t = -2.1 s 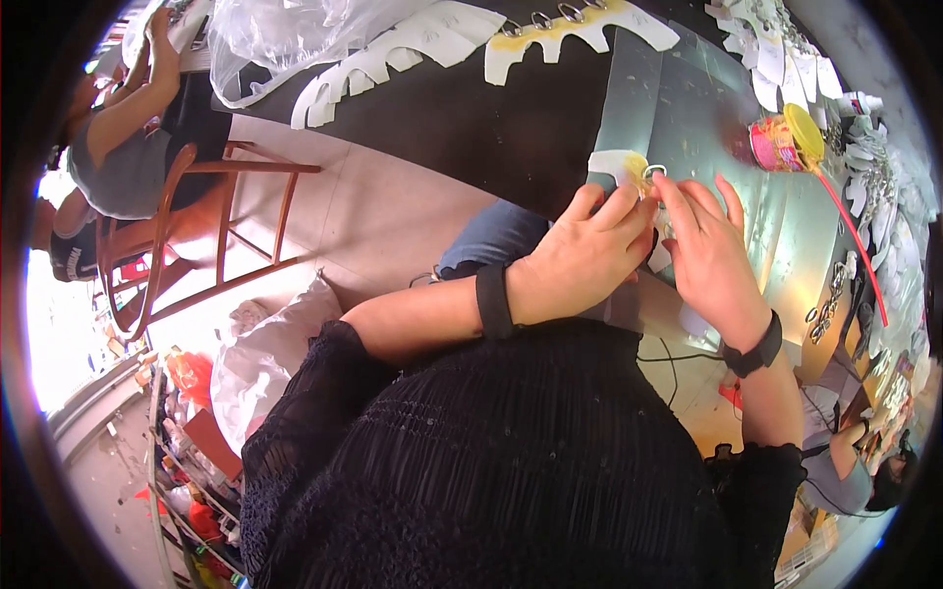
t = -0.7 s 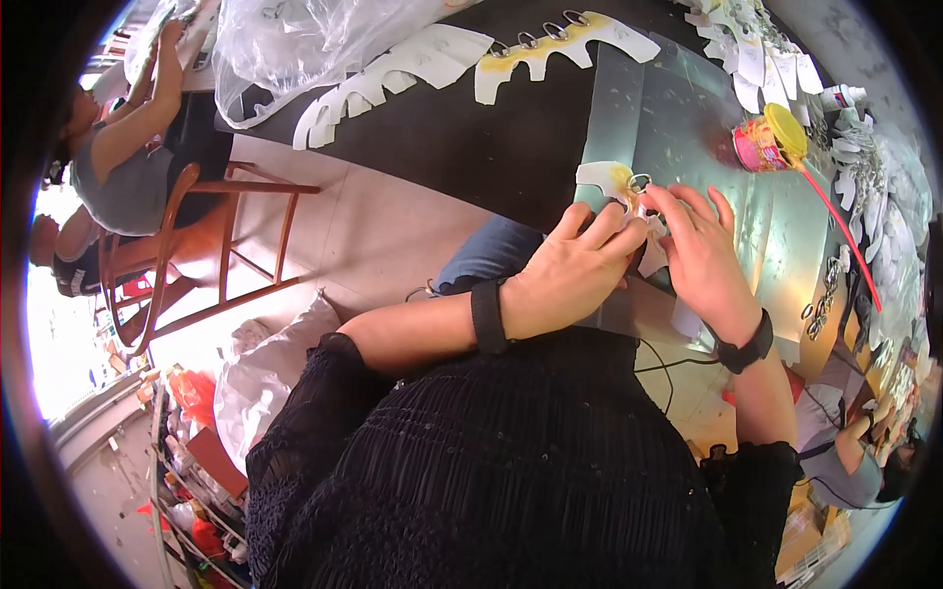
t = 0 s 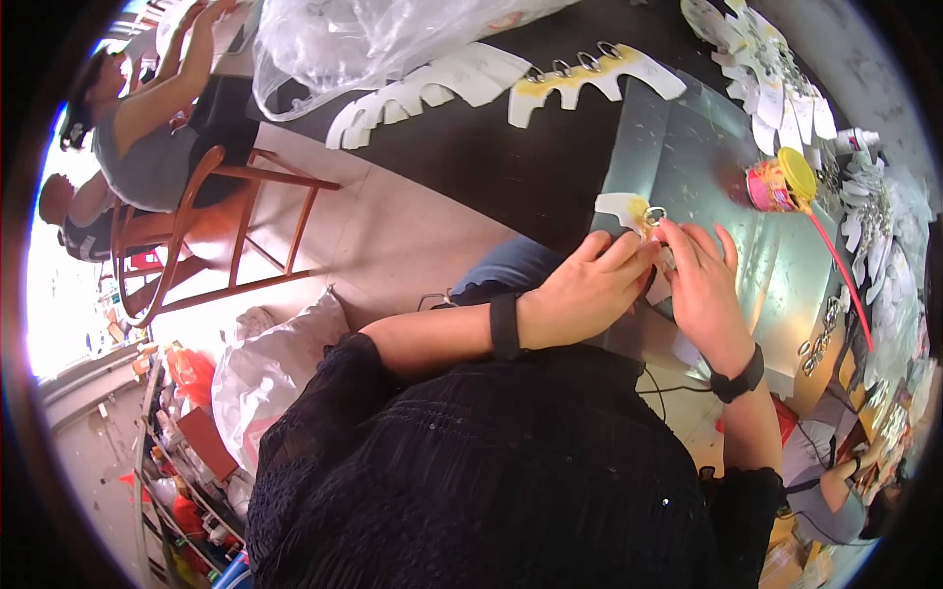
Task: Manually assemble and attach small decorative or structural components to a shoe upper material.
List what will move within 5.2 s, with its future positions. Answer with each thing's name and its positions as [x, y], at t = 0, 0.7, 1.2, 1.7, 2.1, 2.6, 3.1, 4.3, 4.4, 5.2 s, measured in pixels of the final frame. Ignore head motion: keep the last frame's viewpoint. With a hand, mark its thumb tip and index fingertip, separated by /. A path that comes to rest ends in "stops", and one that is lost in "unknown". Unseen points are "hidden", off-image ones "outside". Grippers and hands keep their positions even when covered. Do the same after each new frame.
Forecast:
white scalloped shoe upper strip with metal rings: [659, 244] [662, 240] [661, 244] [656, 246] [659, 247] [658, 252] [657, 249] [663, 257] [664, 258] [676, 261]
left hand: [623, 308]/[642, 270] [630, 299]/[646, 267] [627, 297]/[644, 263] [622, 301]/[643, 267] [621, 307]/[646, 268] [621, 312]/[646, 269] [620, 310]/[646, 268] [617, 315]/[647, 271] [617, 316]/[647, 270] [629, 290]/[660, 258]
right hand: [679, 269]/[666, 224] [686, 271]/[673, 225] [681, 264]/[670, 224] [686, 265]/[674, 222] [685, 266]/[679, 217] [692, 253]/[691, 211] [694, 258]/[679, 220] [708, 278]/[703, 243] [726, 276]/[727, 243] [690, 309]/[699, 284]

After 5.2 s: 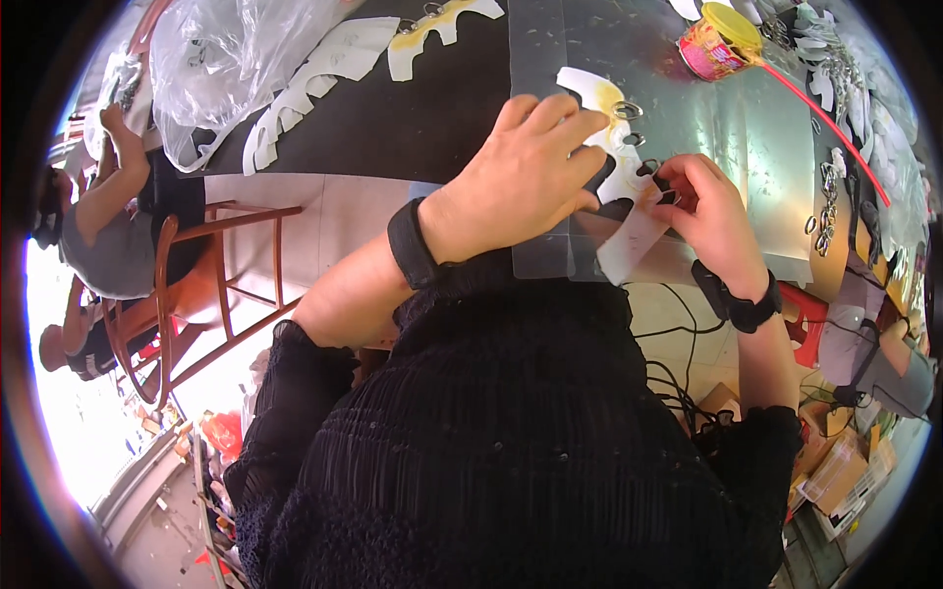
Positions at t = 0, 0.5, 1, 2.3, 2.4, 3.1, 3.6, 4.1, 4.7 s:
white scalloped shoe upper strip with metal rings: [625, 159] [633, 163] [630, 162] [627, 157] [627, 156] [642, 128] [621, 129] [635, 128] [607, 132]
left hand: [579, 206]/[600, 159] [599, 291]/[628, 249] [599, 291]/[631, 246] [606, 257]/[632, 216] [606, 256]/[631, 216] [588, 250]/[601, 206] [591, 135]/[591, 83] [569, 117]/[563, 66] [575, 85]/[555, 75]
right hand: [664, 209]/[663, 177] [692, 186]/[687, 171] [679, 203]/[669, 189] [688, 222]/[661, 185] [690, 221]/[664, 182] [699, 174]/[676, 148] [675, 133]/[669, 100] [654, 92]/[656, 84] [625, 88]/[628, 80]

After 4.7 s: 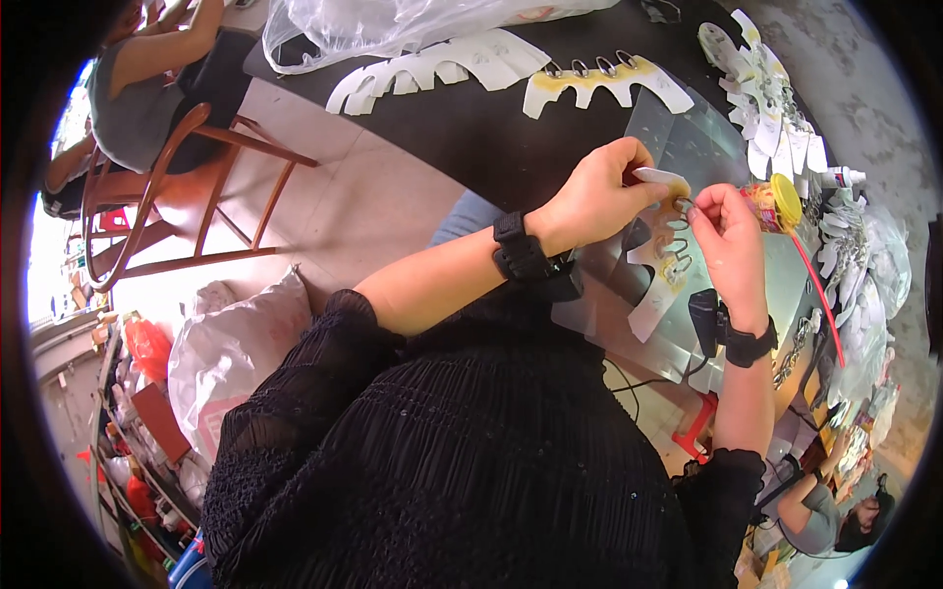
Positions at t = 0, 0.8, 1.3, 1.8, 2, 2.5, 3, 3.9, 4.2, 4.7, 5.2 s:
white scalloped shoe upper strip with metal rings: [663, 240] [665, 236] [668, 235] [654, 221] [665, 224] [673, 233] stops
left hand: [660, 195]/[647, 178] [654, 200]/[644, 177] [658, 214]/[646, 183] [647, 206]/[653, 223] [650, 216]/[657, 232] [659, 221]/[661, 239] [656, 231]/[654, 258] [652, 257]/[641, 254] stops
right hand: [690, 211]/[695, 206] [677, 211]/[682, 199] [679, 214]/[684, 208] [663, 239]/[660, 230] [666, 248]/[661, 237] [672, 266]/[670, 250] [671, 269]/[668, 256] [682, 268]/[686, 255] [666, 261]/[668, 255] [663, 268]/[668, 269] [676, 268]/[678, 265]

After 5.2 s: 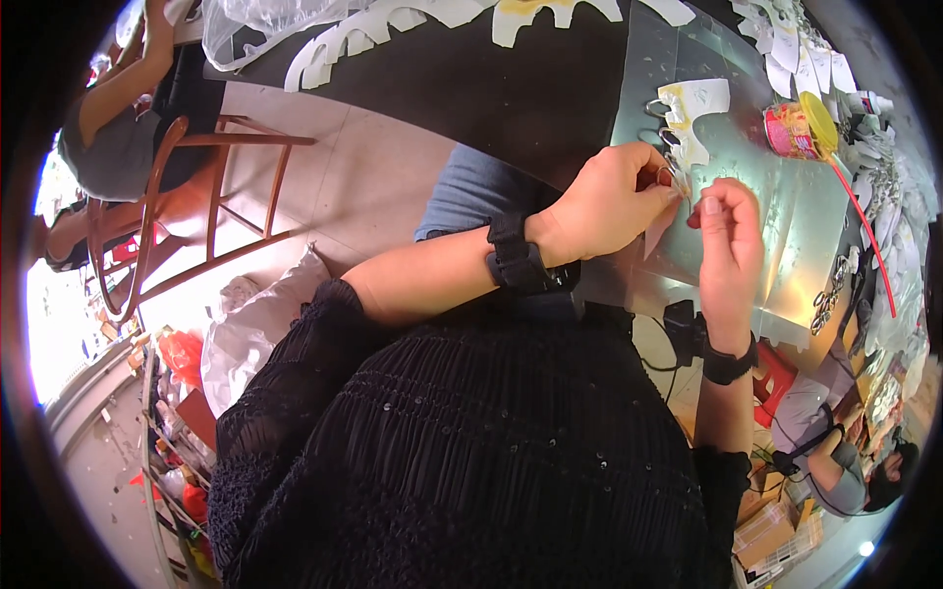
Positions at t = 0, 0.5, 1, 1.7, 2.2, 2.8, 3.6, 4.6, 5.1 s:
white scalloped shoe upper strip with metal rings: [684, 161] [685, 165] [686, 169] [685, 173] [677, 171] [675, 201] [675, 173] [676, 165] [679, 161]
left hand: [670, 196]/[661, 187] [672, 202]/[665, 185] [666, 195]/[660, 194] [659, 195]/[658, 192] [650, 196]/[650, 191] [655, 176]/[660, 158] [664, 149]/[660, 140] [678, 135]/[679, 116] [669, 132]/[675, 117]
right hand: [700, 202]/[702, 198] [681, 202]/[688, 198] [685, 204]/[692, 198] [683, 202]/[686, 199] [675, 191]/[684, 181] [675, 182]/[680, 180] [677, 155]/[686, 164] [681, 144]/[685, 153] [683, 134]/[683, 145]

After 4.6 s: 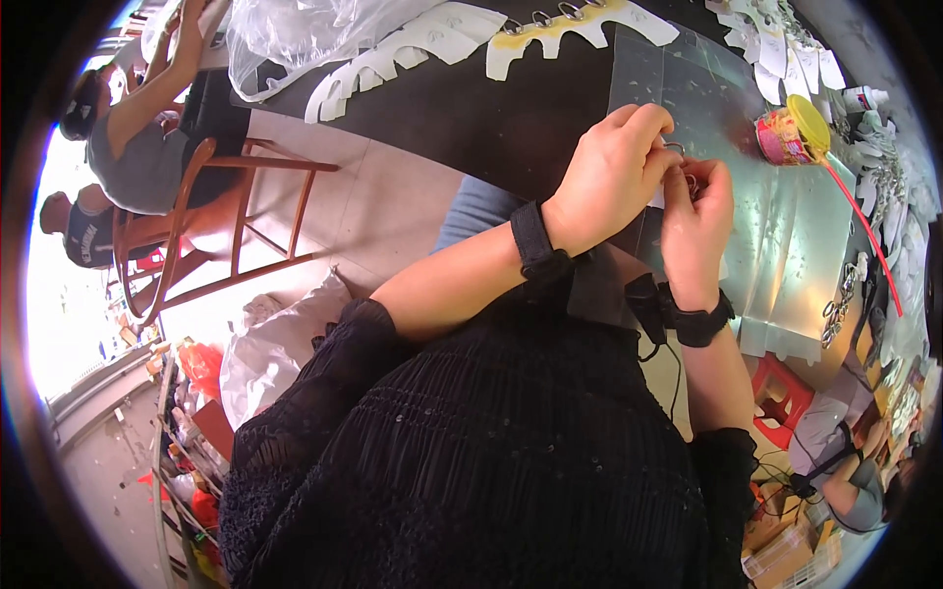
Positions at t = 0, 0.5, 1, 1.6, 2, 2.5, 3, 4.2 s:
left hand: [666, 153]/[664, 135] [658, 152]/[662, 136] [653, 136]/[649, 134] [677, 152]/[669, 142] [679, 146]/[669, 141] [671, 139]/[668, 136] [659, 136]/[660, 135] [656, 137]/[669, 123]
right hand: [671, 163]/[676, 170] [673, 153]/[675, 164] [683, 155]/[688, 163] [688, 150]/[694, 164] [686, 152]/[693, 167] [688, 152]/[696, 163] [689, 161]/[699, 173] [677, 176]/[692, 173]

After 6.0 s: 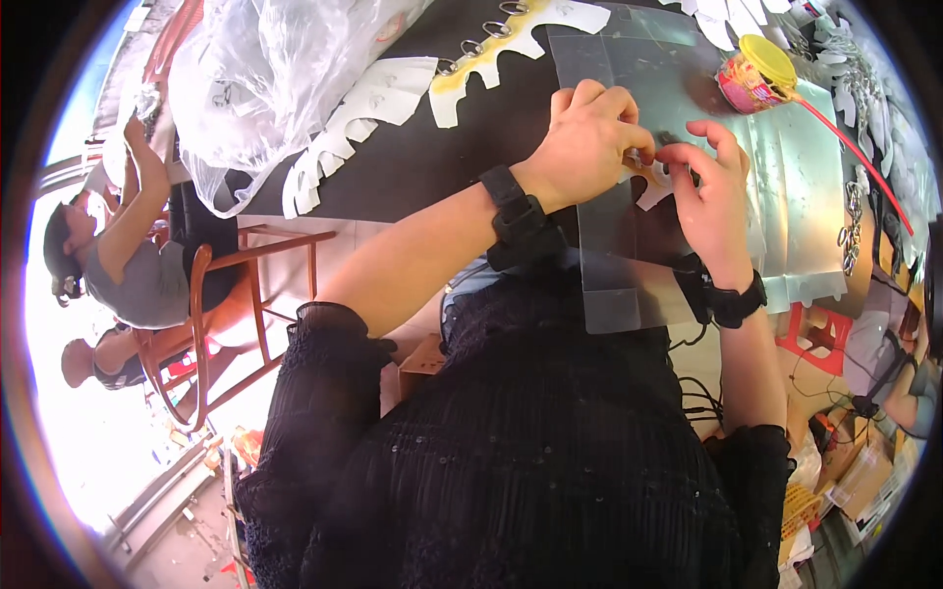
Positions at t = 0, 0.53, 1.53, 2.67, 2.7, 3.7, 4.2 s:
left hand: [624, 153]/[644, 159] [618, 140]/[635, 139] [621, 152]/[619, 146] [630, 169]/[622, 156] [631, 168]/[623, 155] [612, 179]/[630, 166] [632, 166]/[634, 153]
right hand: [678, 165]/[667, 156] [670, 176]/[662, 165] [666, 175]/[661, 163] [656, 172]/[659, 163] [656, 172]/[659, 163] [667, 187]/[660, 173] [654, 165]/[653, 148]

